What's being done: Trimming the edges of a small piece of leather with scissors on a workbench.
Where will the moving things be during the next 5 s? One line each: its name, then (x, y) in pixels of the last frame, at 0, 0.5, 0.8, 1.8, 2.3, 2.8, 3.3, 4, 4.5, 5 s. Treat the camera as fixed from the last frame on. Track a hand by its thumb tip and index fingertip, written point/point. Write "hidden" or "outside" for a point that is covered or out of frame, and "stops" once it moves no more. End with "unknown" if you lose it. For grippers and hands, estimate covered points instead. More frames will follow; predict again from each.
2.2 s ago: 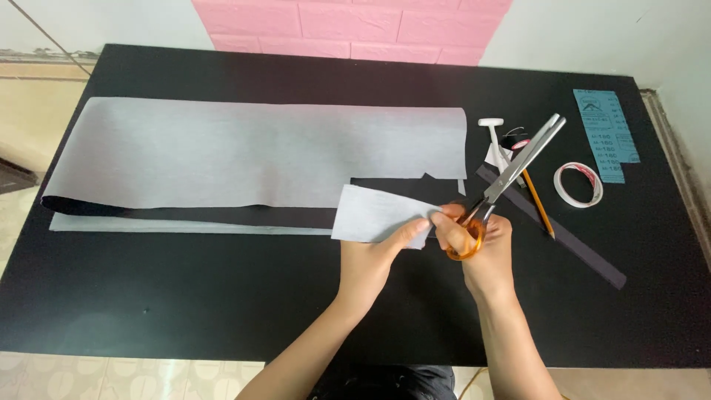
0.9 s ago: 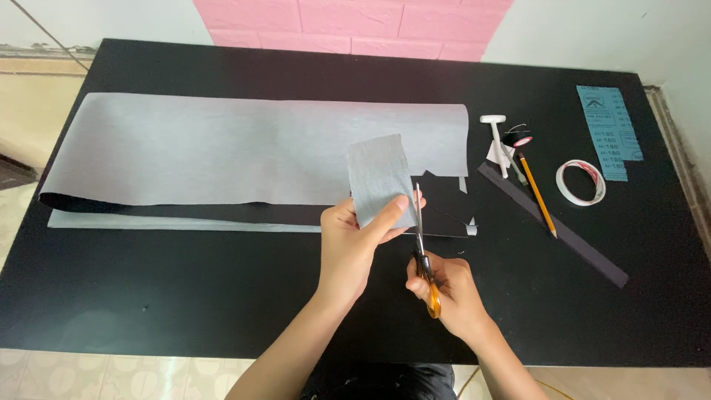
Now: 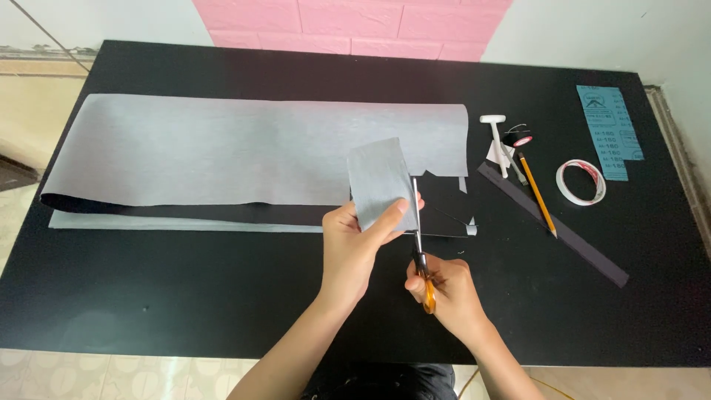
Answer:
orange-handled scissors: (420, 247) (461, 222) (500, 189) (433, 244) (430, 237) (441, 207) (437, 169) (430, 167) stops
small grey-and-black leather rectangle: (382, 184) (391, 196) (427, 234) (385, 194) (397, 211) (416, 160) (401, 117) (389, 115) (389, 119) (387, 120)
left hand: (404, 206)/(412, 195) (413, 227)/(406, 231) (431, 262)/(427, 255) (396, 203)/(400, 198) (422, 189)/(408, 213) (449, 146)/(439, 163) (422, 108)/(408, 141) (412, 106)/(391, 146) (413, 114)/(407, 128) (412, 112)/(405, 125)
right hand: (409, 284)/(419, 294) (434, 258)/(422, 270) (443, 214)/(452, 228) (417, 269)/(423, 283) (411, 263)/(423, 277) (419, 228)/(428, 242) (421, 196)/(443, 211) (415, 199)/(428, 211) (412, 194)/(430, 213) (413, 191)/(430, 211)

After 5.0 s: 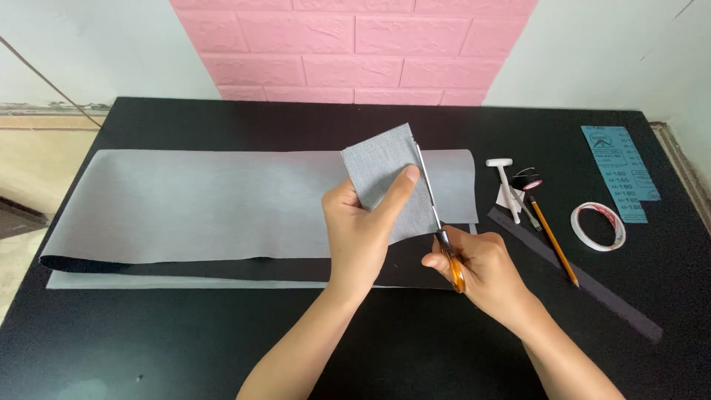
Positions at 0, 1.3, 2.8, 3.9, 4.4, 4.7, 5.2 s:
orange-handled scissors: (439, 222) (443, 220) (517, 194) (446, 229) (441, 223) stops
small grey-and-black leather rectangle: (390, 183) (403, 194) (413, 192) (372, 167) (363, 163) stops
left hand: (416, 175)/(410, 187) (431, 176)/(422, 192) (423, 169)/(418, 164) (395, 179)/(390, 178) (391, 165)/(385, 168) stops
right hand: (421, 251)/(440, 271) (418, 253)/(439, 278) (450, 217)/(456, 222) (437, 263)/(448, 264) (435, 262)/(447, 259) stops

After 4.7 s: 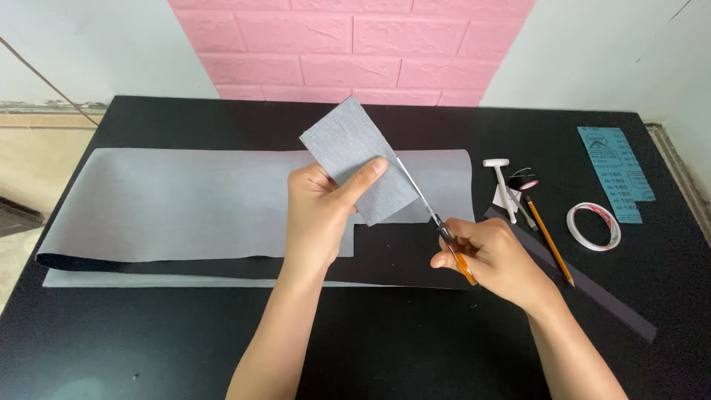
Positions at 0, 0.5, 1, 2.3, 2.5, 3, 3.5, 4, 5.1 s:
small grey-and-black leather rectangle: (360, 160) (359, 159) (362, 161) (362, 161) (367, 164) (382, 170) (382, 171) (377, 171) (397, 185)
left hand: (387, 157)/(383, 161) (386, 161)/(381, 166) (388, 165)/(382, 166) (392, 161)/(386, 160) (391, 172)/(385, 174) (404, 180)/(398, 180) (405, 180)/(399, 178) (399, 161)/(390, 160) (418, 171)/(410, 173)
right hand: (432, 257)/(443, 255) (430, 257)/(441, 256) (428, 266)/(445, 264) (429, 259)/(448, 262) (426, 263)/(446, 263) (432, 258)/(449, 258) (434, 255)/(454, 259) (429, 261)/(452, 269) (433, 253)/(452, 259)

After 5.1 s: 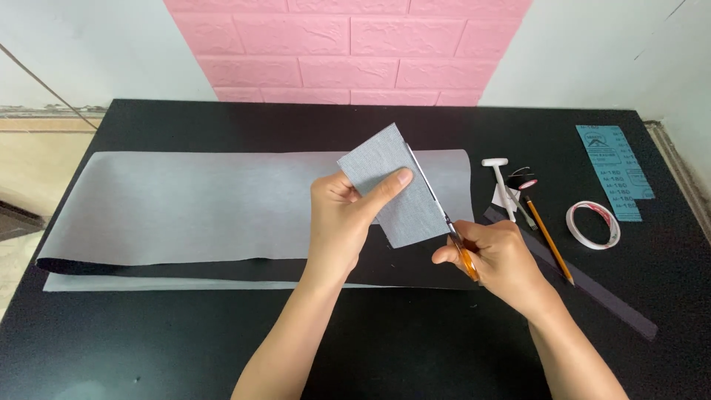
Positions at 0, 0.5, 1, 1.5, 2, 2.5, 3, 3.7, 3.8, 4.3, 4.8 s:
small grey-and-black leather rectangle: (394, 186) (396, 184) (393, 195) (393, 193) (391, 192) (391, 192) (391, 190) (394, 192) (404, 199) (410, 207) (410, 204)
left hand: (416, 172)/(408, 173) (415, 178)/(407, 175) (412, 169)/(404, 162) (407, 171)/(394, 164) (409, 172)/(395, 165) (407, 172)/(395, 164) (405, 171)/(393, 162) (406, 170)/(392, 165) (416, 179)/(401, 175) (431, 182)/(411, 185) (428, 181)/(412, 179)

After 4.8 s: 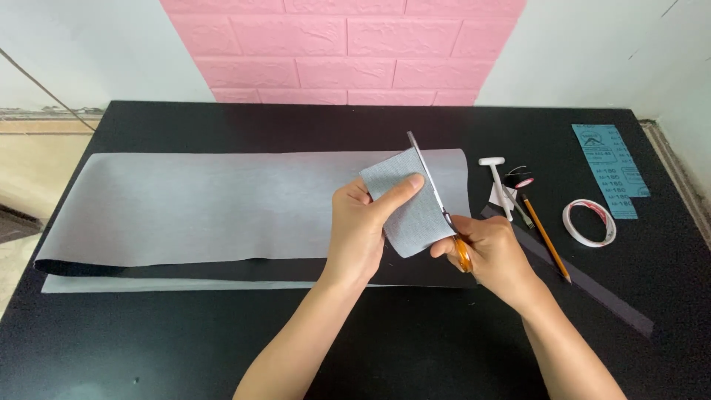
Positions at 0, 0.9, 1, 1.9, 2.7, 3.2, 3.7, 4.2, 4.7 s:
orange-handled scissors: (446, 213) (420, 186) (428, 189) stops
small grey-and-black leather rectangle: (407, 202) (287, 229) (288, 230) (317, 194) (367, 222) (414, 251) (482, 170) (372, 220) (368, 224)
small grey-and-black leather rectangle: hidden hidden hidden hidden hidden hidden (376, 217) (358, 225) (363, 228)
left hand: (424, 179)/(408, 178) (275, 233)/(279, 203) (274, 230)/(277, 206) (300, 202)/(322, 192) (368, 237)/(368, 220) (382, 248)/(439, 253) (369, 226)/(369, 191) (331, 220)/(316, 210) (353, 235)/(311, 221)
right hand: (426, 242)/(440, 247) (421, 193)/(423, 185) (373, 228)/(375, 199) (289, 380)/(294, 320) (491, 361)/(476, 321) (485, 261)/(500, 239) (515, 187)/(519, 184) (402, 228)/(402, 231) (395, 231)/(394, 241)

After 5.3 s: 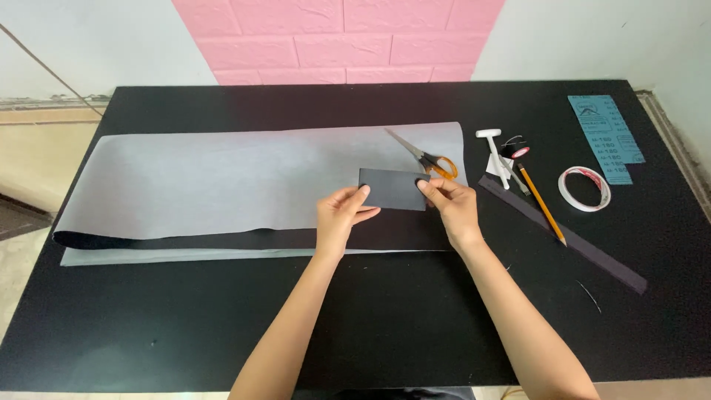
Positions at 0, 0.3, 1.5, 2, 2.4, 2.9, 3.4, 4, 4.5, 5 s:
small grey-and-black leather rectangle: (393, 190) (395, 189) (407, 183) hidden hidden hidden hidden hidden (393, 207) (392, 192)
small grey-and-black leather rectangle: (391, 191) (393, 190) (378, 183) (374, 197) (396, 184) (372, 189) (349, 178) (383, 183) (439, 164) (440, 167)
left hand: (369, 191)/(367, 189) (366, 190)/(366, 188) (371, 197)/(379, 196) (361, 204)/(374, 189) (366, 208)/(317, 166) (375, 197)/(372, 190) (355, 184)/(354, 184) (377, 192)/(378, 191) (384, 218)/(375, 209) (367, 198)/(366, 192)
right hand: (417, 183)/(418, 190) (433, 175)/(422, 193) (442, 175)/(432, 193) (425, 183)/(426, 182) (418, 193)/(412, 190) (450, 170)/(453, 163) (432, 169)/(435, 160) (406, 182)/(405, 177) (459, 169)/(458, 172) (465, 174)/(460, 178)

